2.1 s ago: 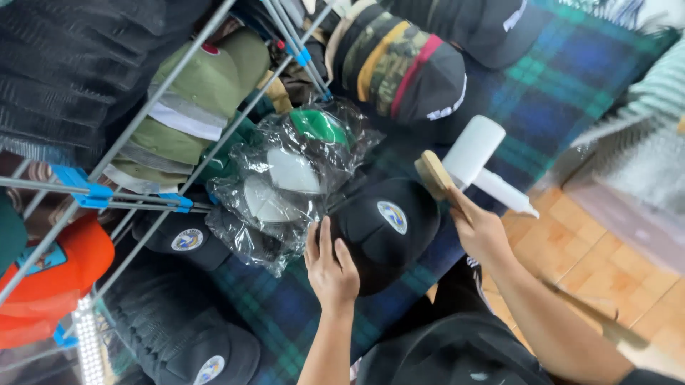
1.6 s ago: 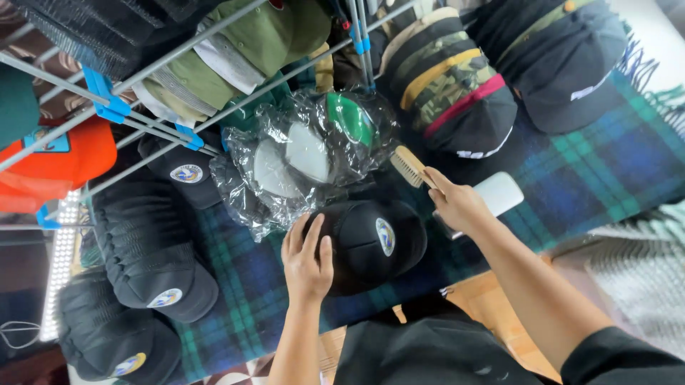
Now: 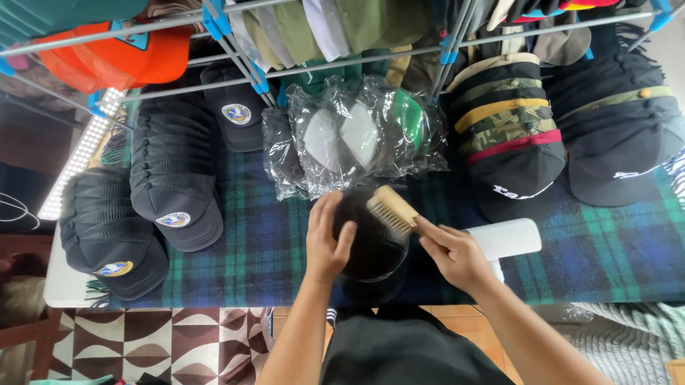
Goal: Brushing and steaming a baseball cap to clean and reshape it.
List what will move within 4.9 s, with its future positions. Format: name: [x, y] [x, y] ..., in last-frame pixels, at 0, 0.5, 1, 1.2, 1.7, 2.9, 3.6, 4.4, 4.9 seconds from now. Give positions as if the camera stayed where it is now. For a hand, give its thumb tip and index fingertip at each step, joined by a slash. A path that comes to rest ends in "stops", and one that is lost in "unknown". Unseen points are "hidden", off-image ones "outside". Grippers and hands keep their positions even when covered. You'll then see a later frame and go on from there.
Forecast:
black mesh baseball cap with round patch: [371, 241] [363, 239] [352, 243] [356, 241] [348, 257] [384, 239] [389, 241] [384, 241] [386, 252]
wooden cleaning brush: [400, 214] [390, 203] [304, 199] [304, 205] [287, 227] [433, 244] stops
white handheld steamer: [501, 242] [501, 242] [501, 242] [501, 242] [501, 242] [494, 240] [468, 252] [461, 209] [419, 201]
left hand: [353, 224]/[339, 196] [349, 256]/[316, 222] [339, 258]/[318, 237] [339, 258]/[324, 249] [329, 258]/[326, 259] [375, 212]/[363, 189] [375, 211]/[365, 191] [373, 212]/[363, 190] [353, 221]/[329, 186]
right hand: [424, 238]/[418, 215] [427, 222]/[415, 204] [344, 192]/[340, 190] [330, 196]/[329, 193] [320, 214]/[325, 209] [484, 267]/[500, 258] [456, 281]/[459, 298] [459, 238]/[455, 249] [416, 236]/[427, 252]

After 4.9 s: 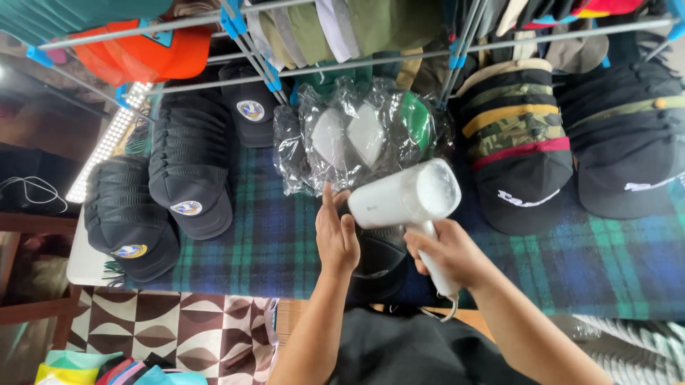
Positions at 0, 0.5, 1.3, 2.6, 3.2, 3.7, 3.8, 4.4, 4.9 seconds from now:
black mesh baseball cap with round patch: [377, 248] [372, 236] [377, 236] [361, 249] [365, 248] [367, 243] [370, 243] [379, 236] [378, 236]
white handheld steamer: [407, 199] [450, 258] [455, 182] [412, 306] [431, 289] [417, 304] [414, 313] [425, 302] [409, 315]
left hand: [345, 216]/[326, 181] [345, 214]/[336, 182] [353, 214]/[352, 195] [377, 241]/[396, 226] [381, 232]/[398, 215] [381, 223]/[394, 205] [379, 214]/[390, 195] [377, 210]/[378, 183] [370, 207]/[374, 184]
right hand: [404, 233]/[414, 250] [455, 286]/[448, 287] [456, 204]/[439, 207] [402, 318]/[390, 313] [423, 299]/[414, 295] [412, 322]/[401, 316] [402, 328]/[393, 325] [409, 313]/[398, 308] [390, 332]/[380, 324]

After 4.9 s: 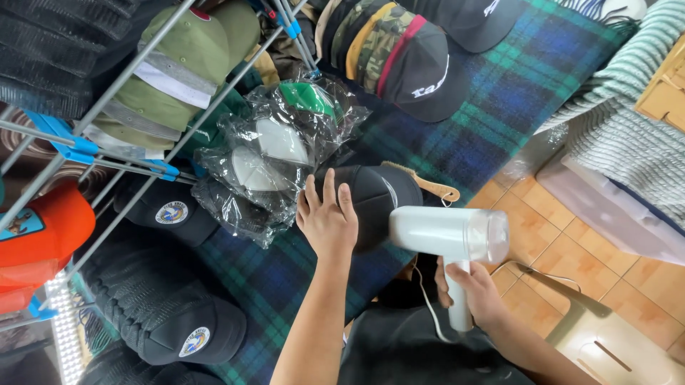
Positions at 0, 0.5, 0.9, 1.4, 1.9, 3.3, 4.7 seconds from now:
black mesh baseball cap with round patch: [370, 205] [370, 203] [368, 197] [365, 191] [368, 187] [365, 203] [378, 193]
white handheld steamer: [449, 235] [448, 182] [414, 142] [424, 153] [444, 173] [429, 264] [427, 138]
left hand: [343, 190]/[330, 173] [343, 185]/[330, 171] [339, 190]/[321, 178] [334, 196]/[307, 195] [344, 181]/[320, 172] [348, 179]/[339, 160] [370, 186]/[354, 162]
right hand: [450, 265]/[437, 268] [451, 207]/[442, 213] [426, 163]/[424, 172] [442, 166]/[436, 175] [458, 199]/[467, 209] [421, 295]/[427, 318] [436, 164]/[438, 166]

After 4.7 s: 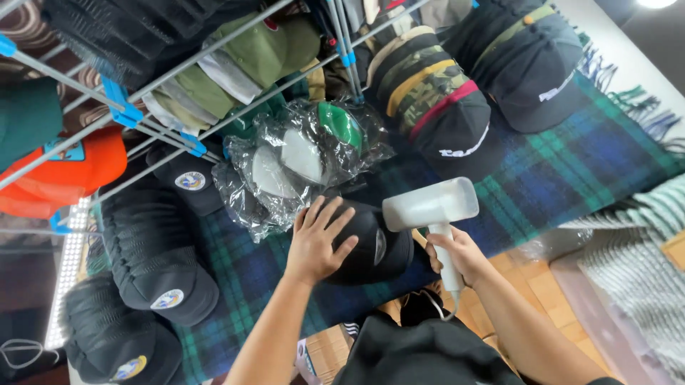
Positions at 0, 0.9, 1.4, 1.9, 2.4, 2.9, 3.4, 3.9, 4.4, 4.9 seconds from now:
black mesh baseball cap with round patch: [362, 244] [352, 240] [338, 248] [334, 247] [335, 248] [342, 254] [345, 249] [340, 250] stops
wooden cleaning brush: [412, 238] [412, 238] [412, 238] [412, 238] [412, 238] [408, 233] [407, 226] [417, 290] [378, 212] [337, 194]
white handheld steamer: [430, 207] [404, 177] [397, 175] [441, 197] stops
left hand: [356, 235]/[351, 208] [340, 219]/[304, 211] [346, 251]/[335, 207] [333, 232]/[318, 204] [310, 285]/[298, 262] [319, 286]/[318, 280] [343, 291]/[311, 275] [341, 292]/[300, 265] stops
right hand: [428, 235]/[431, 238] [411, 205]/[410, 208] [407, 201]/[403, 205] [445, 214]/[439, 221] [446, 222]/[459, 210] [421, 259]/[417, 228] [422, 245]/[420, 222] [438, 307]/[437, 286] [402, 229]/[395, 215] [364, 205]/[356, 190]

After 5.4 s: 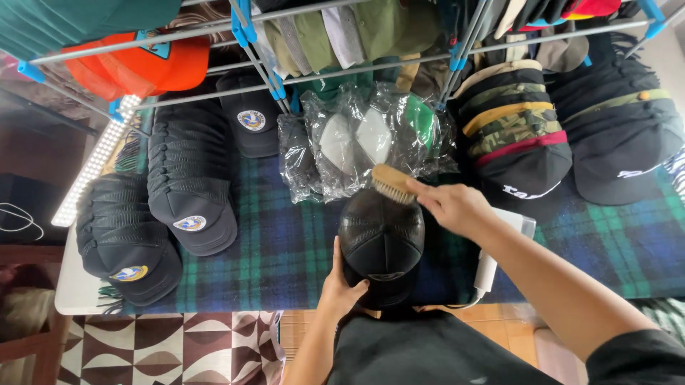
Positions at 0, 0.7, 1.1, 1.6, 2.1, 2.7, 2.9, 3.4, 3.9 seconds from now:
wooden cleaning brush: [400, 186] [438, 233] [401, 242] [439, 277] [351, 255] [346, 184] [331, 267] [390, 180] [450, 278]
left hand: [366, 281]/[333, 235] [369, 280]/[335, 235] [367, 281]/[334, 236] [362, 281]/[332, 236] [361, 281]/[335, 238] [356, 282]/[334, 244] [368, 284]/[362, 270] [366, 288]/[360, 281] [358, 275]/[354, 267]
right hand: [423, 204]/[411, 190] [449, 250]/[445, 237] [417, 271]/[413, 255] [439, 317]/[446, 294] [385, 258]/[403, 263] [373, 198]/[377, 197] [348, 254]/[357, 254] [408, 180]/[406, 174] [454, 313]/[454, 294]

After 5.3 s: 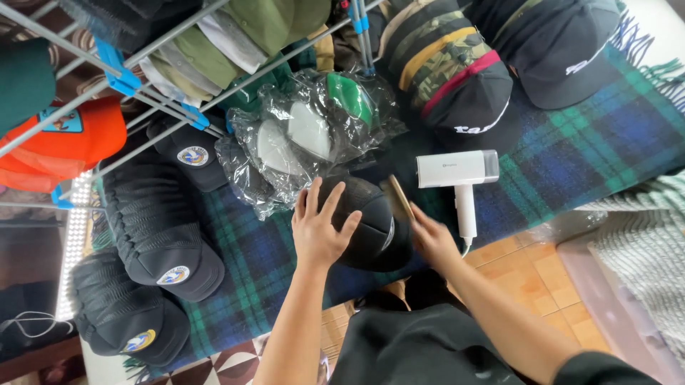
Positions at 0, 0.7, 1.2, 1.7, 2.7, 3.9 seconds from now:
wooden cleaning brush: [401, 201] [422, 246] [396, 282] [372, 273] [380, 233] [414, 258]
left hand: [360, 213]/[341, 184] [360, 209]/[343, 182] [358, 211]/[341, 184] [357, 211]/[339, 183] [334, 213]/[333, 189] [341, 213]/[335, 188]
right hand: [413, 227]/[409, 207] [433, 270]/[433, 252] [402, 310]/[403, 290] [339, 297]/[369, 276] [381, 269]/[387, 255] [403, 291]/[405, 278]

